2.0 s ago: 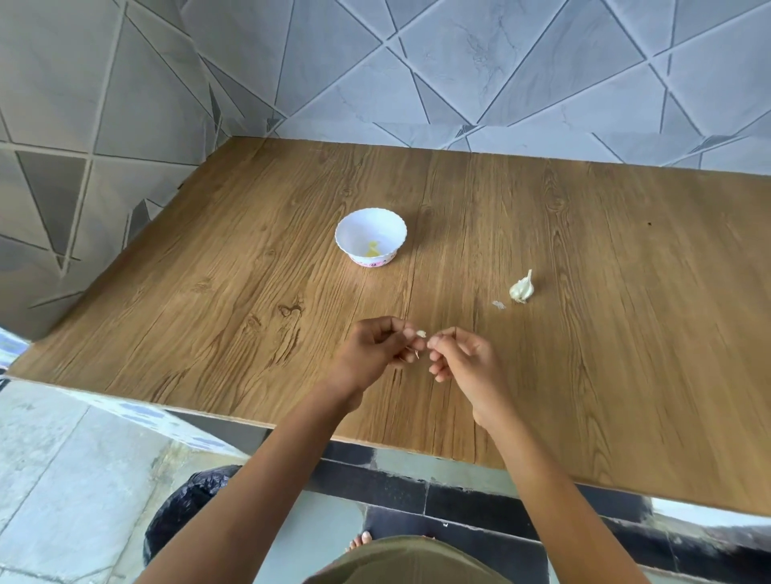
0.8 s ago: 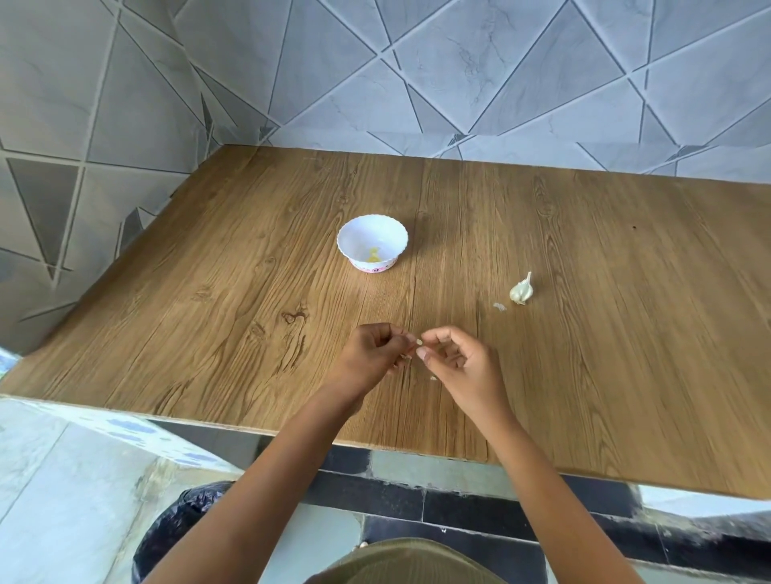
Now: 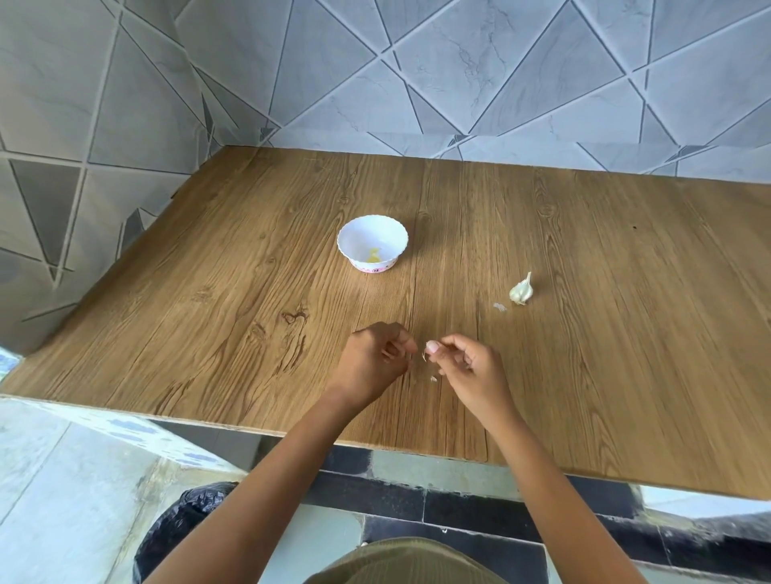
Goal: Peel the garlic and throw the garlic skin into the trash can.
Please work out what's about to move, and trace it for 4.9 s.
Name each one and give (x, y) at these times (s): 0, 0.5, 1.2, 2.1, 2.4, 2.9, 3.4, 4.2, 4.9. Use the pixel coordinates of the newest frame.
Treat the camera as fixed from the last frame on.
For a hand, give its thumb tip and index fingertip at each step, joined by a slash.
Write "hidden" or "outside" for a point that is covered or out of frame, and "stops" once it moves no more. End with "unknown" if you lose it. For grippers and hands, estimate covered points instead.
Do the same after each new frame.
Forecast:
papery garlic skin scraps: (499, 306) (499, 306) (499, 306) (499, 306) (499, 306) (499, 306) (492, 325) (480, 358) (414, 361)
left hand: (403, 359)/(414, 351) (400, 329)/(400, 330) (388, 356)/(410, 352) (435, 365)/(440, 365) (464, 355)/(482, 357) (468, 346)/(491, 348) (497, 298)/(502, 298) (485, 347)/(481, 339) (318, 343)/(330, 333)
right hand: (427, 344)/(426, 353) (436, 345)/(426, 346) (453, 363)/(457, 342) (492, 338)/(472, 322) (489, 330)/(466, 323) (489, 326)/(469, 316) (554, 339)/(530, 319) (492, 317)/(468, 302) (406, 314)/(376, 308)

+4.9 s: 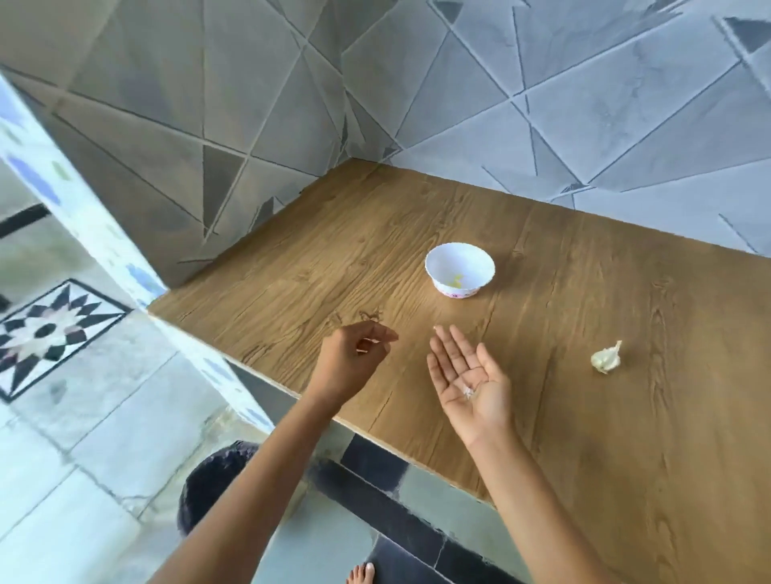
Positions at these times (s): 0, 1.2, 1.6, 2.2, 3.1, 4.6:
papery garlic skin scraps: (469, 393) (241, 473) hidden hidden hidden hidden
left hand: (385, 345)/(397, 339) (190, 500)/(195, 491) (222, 492)/(226, 481) (213, 485)/(221, 481) (210, 491)/(217, 486) (429, 325)/(438, 318)
right hand: (473, 345)/(446, 329) (230, 452)/(212, 463) (247, 453)/(246, 469) (227, 453)/(222, 463) (232, 451)/(226, 467) (508, 369)/(529, 345)

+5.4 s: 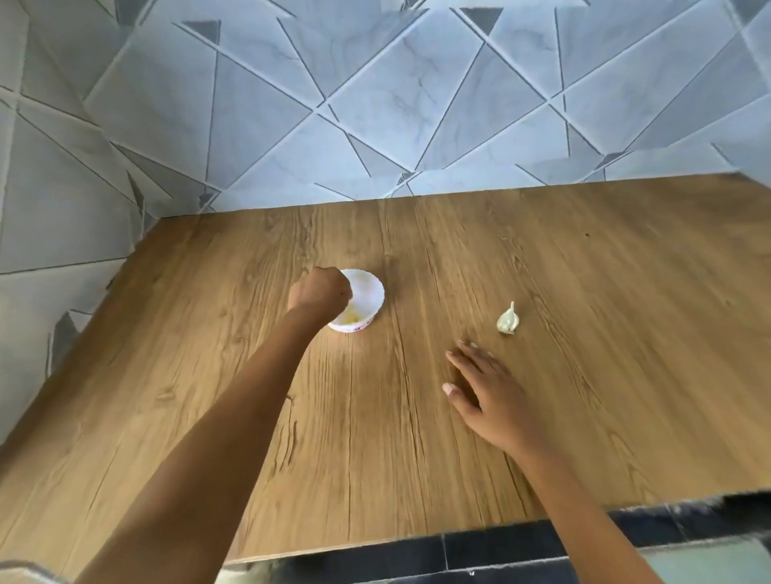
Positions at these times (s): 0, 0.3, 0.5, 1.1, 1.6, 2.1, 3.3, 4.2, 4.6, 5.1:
garlic clove: hidden hidden hidden hidden hidden (495, 311) (419, 432) (456, 374) (459, 371) (438, 390)
left hand: (333, 292)/(342, 297) (423, 305)/(432, 304) (493, 325)/(488, 304) (519, 319)/(510, 307) (512, 316)/(513, 302) (493, 313)/(496, 310) (422, 428)/(423, 423) (449, 381)/(451, 371) (452, 374)/(458, 373) (432, 381)/(435, 391)
right hand: (448, 386)/(445, 345) (502, 364)/(498, 344) (545, 343)/(544, 322) (521, 324)/(515, 302) (516, 324)/(507, 303) (515, 319)/(503, 305) (453, 418)/(450, 383) (453, 378)/(451, 379) (460, 379)/(457, 381) (440, 394)/(441, 387)

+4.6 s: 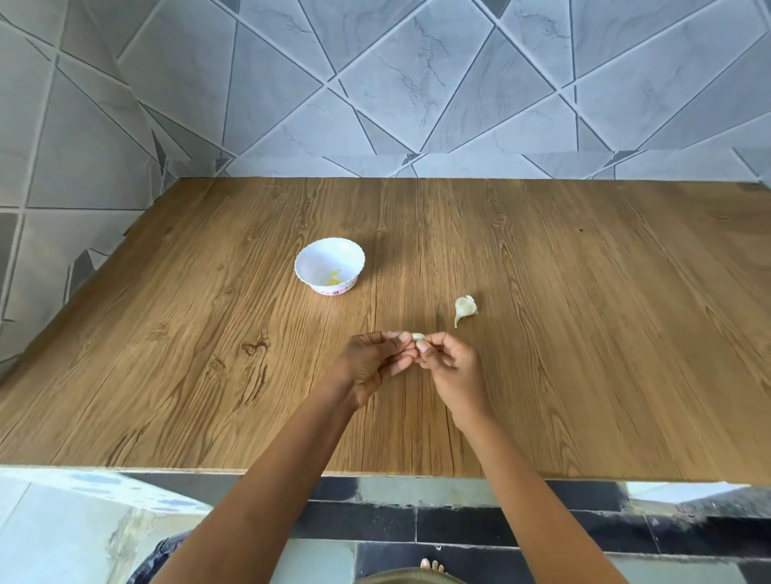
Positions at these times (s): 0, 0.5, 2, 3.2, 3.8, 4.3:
garlic clove: (417, 337) (393, 351) (383, 388) (381, 359) (391, 354) (387, 356)
left hand: (409, 339)/(415, 339) (389, 343)/(390, 351) (378, 383)/(378, 381) (382, 363)/(382, 357) (362, 359)/(368, 356) (379, 357)/(379, 356)
right hand: (418, 346)/(414, 346) (395, 355)/(395, 348) (405, 379)/(412, 357) (385, 361)/(382, 355) (393, 353)/(392, 346) (389, 362)/(389, 347)

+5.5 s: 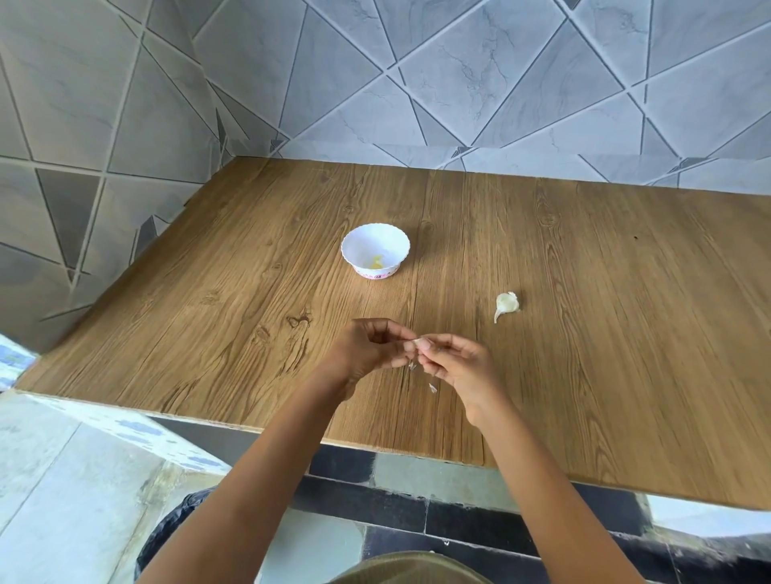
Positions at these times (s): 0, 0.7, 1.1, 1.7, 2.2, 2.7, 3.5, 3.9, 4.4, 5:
garlic clove: (417, 344) (425, 340) (428, 342) (433, 339) (424, 339) (420, 356) (426, 343) (415, 341) (424, 340) (417, 336)
thin sliver of garlic skin: hidden hidden (469, 333) (481, 317) stops
left hand: (413, 347)/(415, 340) (419, 351)/(421, 339) (421, 346)/(424, 337) (424, 340)/(427, 334) (415, 342)/(419, 337) (418, 354)/(421, 353) (420, 332)/(414, 353) (413, 336)/(415, 342) (419, 339)/(424, 341) (413, 338)/(415, 333)
right hand: (418, 346)/(417, 341) (433, 333)/(427, 344) (478, 323)/(477, 327) (488, 325)/(485, 326) (442, 355)/(439, 344) (423, 358)/(424, 356) (438, 344)/(434, 338) (443, 339)/(443, 336) (495, 316)/(489, 317) (482, 328)/(480, 324)

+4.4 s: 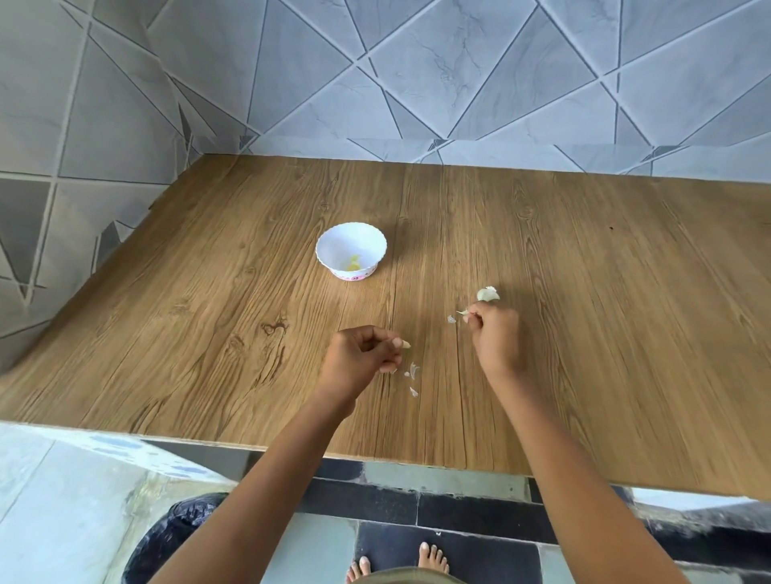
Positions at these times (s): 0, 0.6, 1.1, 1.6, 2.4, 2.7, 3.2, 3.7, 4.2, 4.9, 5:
left hand: (398, 343)/(403, 345) (391, 342)/(394, 337) (386, 340)/(389, 338) (397, 355)/(401, 350) (401, 351)/(398, 357) (394, 344)/(397, 351) (385, 359)/(381, 356) (397, 347)/(401, 345) (394, 351)/(395, 346) stops
right hand: (475, 314)/(469, 315) (462, 327)/(460, 324) (478, 324)/(475, 315) (401, 357)/(399, 355) (410, 341)/(412, 353) (403, 345)/(399, 348) (405, 355)/(403, 342) (407, 353)/(406, 344) (411, 350)/(408, 346) (411, 358)/(406, 355) (410, 360)/(405, 359)

